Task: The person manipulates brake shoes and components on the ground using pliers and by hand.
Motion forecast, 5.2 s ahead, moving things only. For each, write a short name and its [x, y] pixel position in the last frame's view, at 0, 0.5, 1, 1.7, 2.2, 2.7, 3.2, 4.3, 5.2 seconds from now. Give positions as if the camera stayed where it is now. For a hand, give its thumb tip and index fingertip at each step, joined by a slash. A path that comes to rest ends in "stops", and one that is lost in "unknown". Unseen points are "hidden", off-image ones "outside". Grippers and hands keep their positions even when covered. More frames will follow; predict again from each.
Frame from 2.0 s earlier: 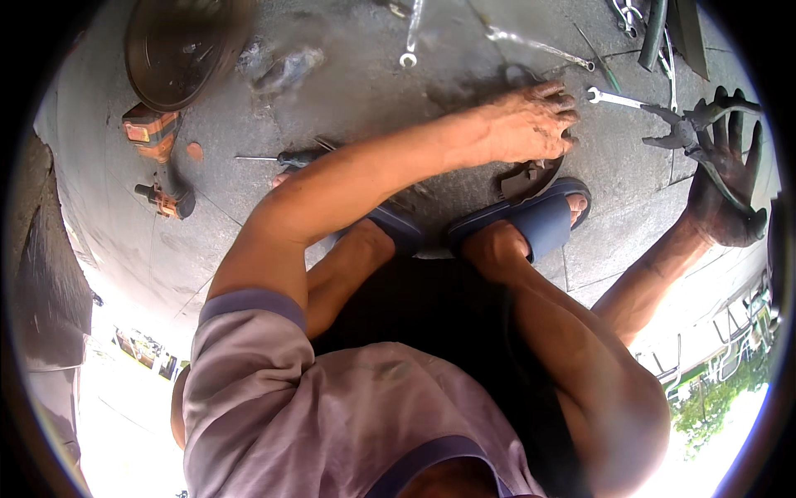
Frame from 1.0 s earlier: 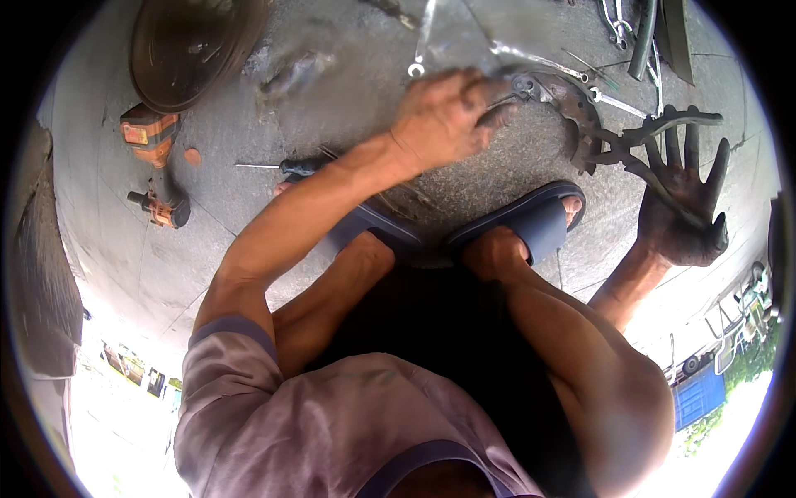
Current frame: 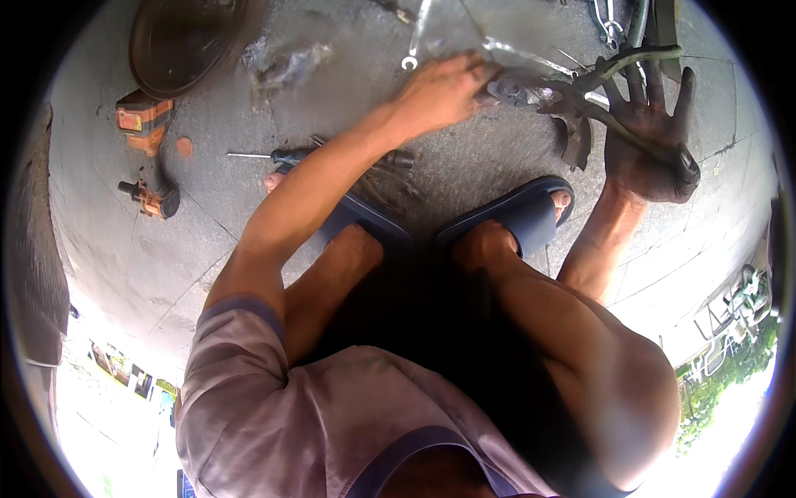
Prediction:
pliers with dark green handles: [595, 93] [537, 93] [523, 91] [518, 85] [548, 94] [542, 93] [555, 100] [533, 91] [538, 91]
left hand: [485, 103]/[498, 67] [536, 137]/[533, 142] [544, 104]/[555, 121] [545, 107]/[555, 120] [547, 106]/[557, 118] [541, 107]/[548, 124] [539, 107]/[542, 129] [620, 198]/[661, 119] [628, 176]/[639, 107]
right hand: [695, 154]/[682, 72] [644, 156]/[677, 86] [619, 132]/[663, 88] [614, 126]/[647, 90] [631, 139]/[630, 107] [606, 138]/[611, 104] [594, 138]/[602, 117] [594, 309]/[619, 279] [596, 300]/[624, 268]

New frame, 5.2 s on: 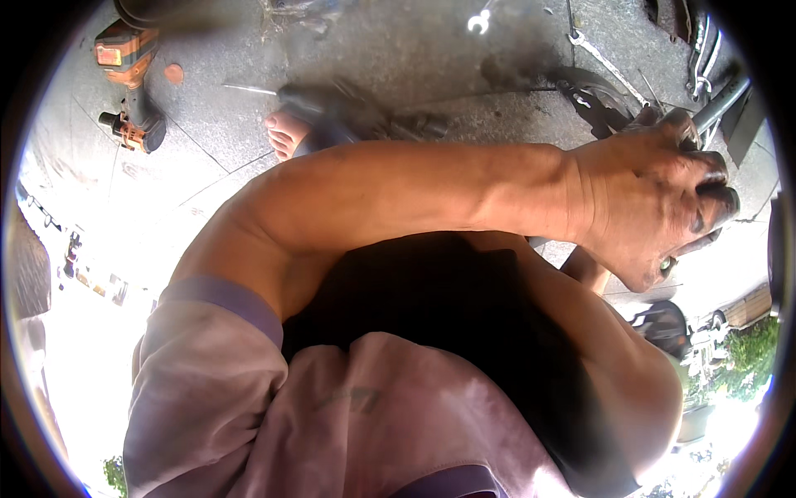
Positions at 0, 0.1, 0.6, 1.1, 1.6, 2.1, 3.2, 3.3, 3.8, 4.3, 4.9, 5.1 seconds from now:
pliers with dark green handles: [623, 133] [624, 134] [628, 137] [628, 141] [625, 135] [629, 137] [632, 224] [633, 227] [638, 249] stops
curved brake shoe with lever: [606, 100] [606, 100] [606, 100] [606, 100] [606, 100] [606, 100] [606, 100] [606, 100] [592, 115] [581, 152] [627, 151] [627, 151]
thin green-handled pick: [650, 90] [650, 90] [650, 90] [650, 90] [650, 90] [650, 90] [650, 90] [650, 90] [662, 122] [669, 152] [664, 210] hidden
left hand: [663, 262]/[706, 211] [663, 263]/[707, 213] [667, 286]/[712, 233] [679, 293]/[713, 254] [687, 277]/[730, 223] [683, 265]/[721, 220] [548, 92]/[576, 59] [554, 88]/[583, 56] [573, 72]/[610, 65] [589, 90]/[615, 97] [613, 225]/[647, 206] [623, 227]/[640, 214]
right hand: [585, 342]/[619, 325] [582, 345]/[617, 329] [564, 351]/[602, 340] [550, 361]/[589, 351] [554, 353]/[596, 344] [595, 312]/[639, 300] [643, 191]/[663, 190] [638, 190]/[660, 192] [663, 134]/[677, 117] [666, 170]/[670, 161] [652, 230]/[643, 218] [653, 213]/[663, 214]

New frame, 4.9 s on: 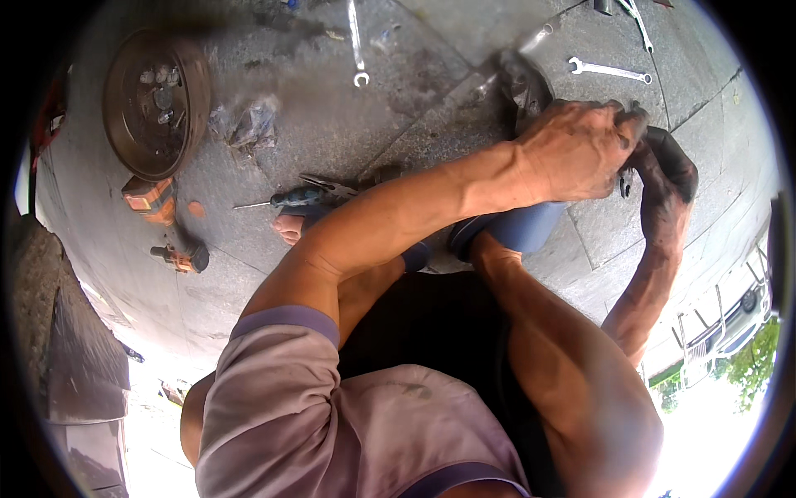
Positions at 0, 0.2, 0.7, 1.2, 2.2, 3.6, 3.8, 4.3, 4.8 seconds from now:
pliers with dark green handles: [624, 182] [624, 182] [636, 138] [625, 127] [659, 183] [619, 151] [610, 143] [608, 143] [602, 138]
thin green-handled pick: [632, 110] hidden hidden hidden hidden [513, 88] [515, 89] [518, 94] [514, 102]
left hand: [600, 166]/[623, 122] [611, 161]/[622, 135] [607, 158]/[609, 129] [608, 150]/[597, 128] [587, 128]/[585, 107] [526, 89]/[515, 64] [525, 87]/[518, 58] [522, 84]/[521, 59] [519, 86]/[514, 62]
right hand: [634, 139]/[624, 137] [650, 130]/[666, 126] [634, 135]/[660, 146] [625, 169]/[626, 134] [644, 181]/[671, 172] [600, 185]/[634, 159] [592, 180]/[625, 154] [589, 180]/[623, 154] [587, 177]/[620, 149]

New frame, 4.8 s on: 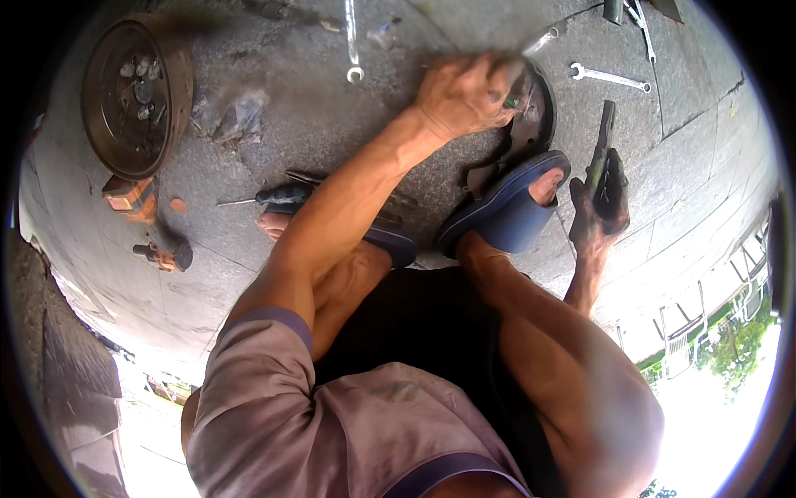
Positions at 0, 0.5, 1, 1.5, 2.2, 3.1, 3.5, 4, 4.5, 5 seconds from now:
pliers with dark green handles: [599, 152] [605, 159] [602, 161] [599, 158] [590, 172] [584, 160] [657, 205] [627, 181] [612, 170] [603, 163]
curved brake shoe with lever: [532, 124] [520, 71] stops
thin green-handled pick: [507, 103] [513, 120] [593, 166] [592, 157] [594, 140] [592, 141] [592, 141] [597, 148] [590, 168] [578, 165]
left hand: [514, 88]/[511, 64] [530, 121]/[515, 80] [582, 165]/[594, 141] [574, 160]/[590, 132] [578, 135]/[584, 116] [578, 133]/[579, 114] [578, 135]/[587, 117] [590, 140]/[593, 125] [582, 166]/[588, 144] [578, 165]/[576, 144]
right hand: [576, 180]/[611, 154] [582, 185]/[616, 160] [581, 182]/[611, 158] [576, 182]/[608, 153] [557, 190]/[602, 159] [559, 184]/[612, 158] [626, 202]/[667, 196] [593, 191]/[636, 173] [584, 194]/[623, 168] [578, 191]/[613, 164]

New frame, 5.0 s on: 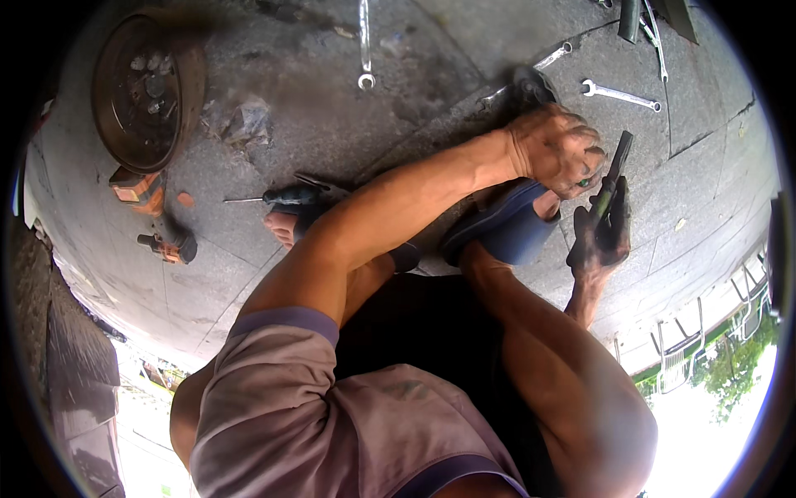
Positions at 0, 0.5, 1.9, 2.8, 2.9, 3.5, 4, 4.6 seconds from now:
pliers with dark green handles: [609, 182] [607, 183] [597, 177] hidden hidden [597, 218] stops
thin green-handled pick: [585, 183] [575, 180] [496, 94] [629, 172] [642, 184] [622, 193] hidden hidden
left hand: [585, 182]/[584, 162] [566, 176]/[574, 157] [488, 93]/[519, 86] [600, 192]/[597, 172] [612, 196]/[617, 173] [601, 210]/[606, 182] [599, 199]/[611, 166] [600, 197]/[615, 171]
right hand: [582, 208]/[619, 183] [583, 212]/[617, 183] [574, 209]/[606, 179] [571, 204]/[597, 185] [571, 205]/[596, 192] [571, 205]/[589, 195] stops

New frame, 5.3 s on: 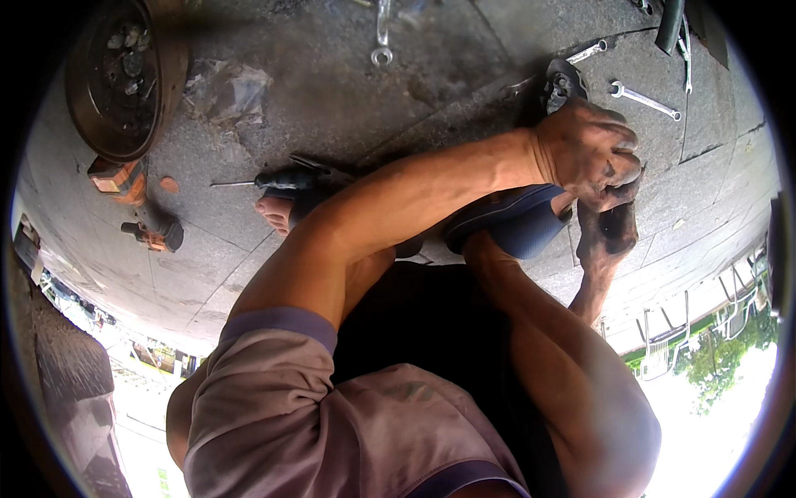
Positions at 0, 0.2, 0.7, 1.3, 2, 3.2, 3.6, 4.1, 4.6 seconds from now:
pliers with dark green handles: [609, 214] [618, 208] [664, 216] [651, 175] [735, 225] [647, 145] [693, 182] [662, 163] [652, 157]
thin green-handled pick: hidden hidden [639, 161] [645, 151] [658, 134] [643, 139] [623, 152] [594, 171] hidden
left hand: [616, 192]/[626, 167] [618, 184]/[630, 164] [627, 164]/[628, 142] [628, 150]/[627, 127] [639, 137]/[634, 115] [628, 123]/[625, 104] [625, 121]/[628, 100] [572, 166]/[594, 153] [533, 95]/[532, 68]
right hand: [586, 196]/[608, 181] [596, 200]/[623, 179] [616, 224]/[665, 205] [622, 203]/[665, 176] [719, 236]/[731, 199] [625, 178]/[652, 137] [682, 201]/[702, 171] [635, 191]/[668, 162] [627, 189]/[661, 160]

